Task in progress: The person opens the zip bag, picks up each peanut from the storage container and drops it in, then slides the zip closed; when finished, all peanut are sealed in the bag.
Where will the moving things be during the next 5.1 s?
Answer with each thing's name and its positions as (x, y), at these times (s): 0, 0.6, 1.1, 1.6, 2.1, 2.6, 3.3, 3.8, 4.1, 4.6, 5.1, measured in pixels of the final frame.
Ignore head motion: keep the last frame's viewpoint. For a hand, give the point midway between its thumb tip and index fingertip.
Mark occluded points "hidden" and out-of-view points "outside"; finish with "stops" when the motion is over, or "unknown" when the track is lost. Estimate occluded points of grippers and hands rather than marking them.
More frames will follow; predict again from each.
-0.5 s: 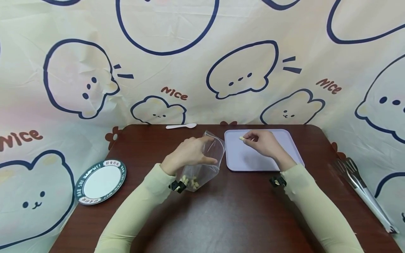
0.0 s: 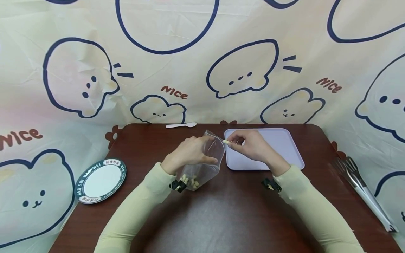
peanut in shell: (250, 142) (250, 142) (250, 142) (250, 142) (250, 142) (250, 139) (249, 140) (247, 140) (246, 140) (246, 141) (239, 138)
right hand: (225, 145) (219, 146) (236, 137) (245, 139) (247, 140) (248, 140) (247, 141) (246, 142) (245, 141) (243, 142) (236, 141)

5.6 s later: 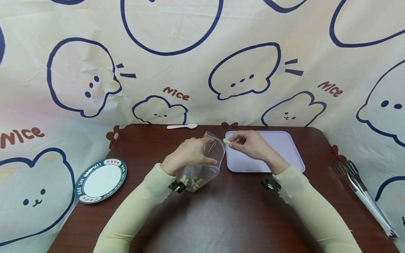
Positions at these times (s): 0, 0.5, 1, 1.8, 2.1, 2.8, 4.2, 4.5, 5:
clear plastic zip bag: (204, 165) (204, 165) (203, 163) (201, 160) (200, 157) (205, 154) (219, 148) stops
left hand: (211, 151) (212, 152) (211, 149) (206, 140) (204, 137) (201, 132) (195, 124) (195, 124) (199, 126)
right hand: (225, 144) (217, 149) (219, 151) (219, 159) (215, 164) (222, 146) (236, 126) stops

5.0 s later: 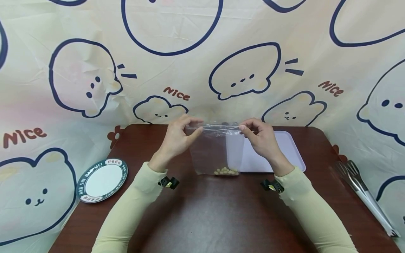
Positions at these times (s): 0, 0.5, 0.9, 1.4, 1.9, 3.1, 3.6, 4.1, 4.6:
left hand: (199, 126) (210, 126) (217, 131) (218, 136) (219, 136) (216, 136) (210, 133) (200, 131) (190, 131)
right hand: (236, 127) (231, 129) (228, 132) (225, 134) (224, 136) (225, 136) (229, 135) (234, 133) (238, 133)

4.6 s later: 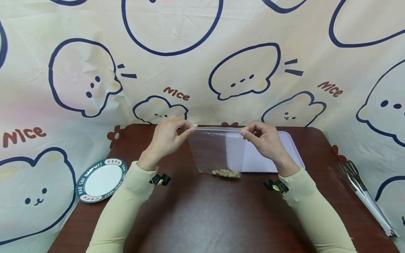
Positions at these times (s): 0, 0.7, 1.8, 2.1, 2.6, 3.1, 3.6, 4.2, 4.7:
clear plastic zip bag: (216, 152) (216, 152) (212, 156) (209, 158) (207, 155) (206, 154) (206, 158) (207, 162) (207, 163)
left hand: (190, 131) (185, 132) (189, 138) (188, 134) (186, 128) (182, 131) (186, 141) (188, 152) (191, 171)
right hand: (238, 133) (239, 132) (234, 137) (231, 137) (223, 155) (222, 159) (222, 161) (222, 161) (220, 170)

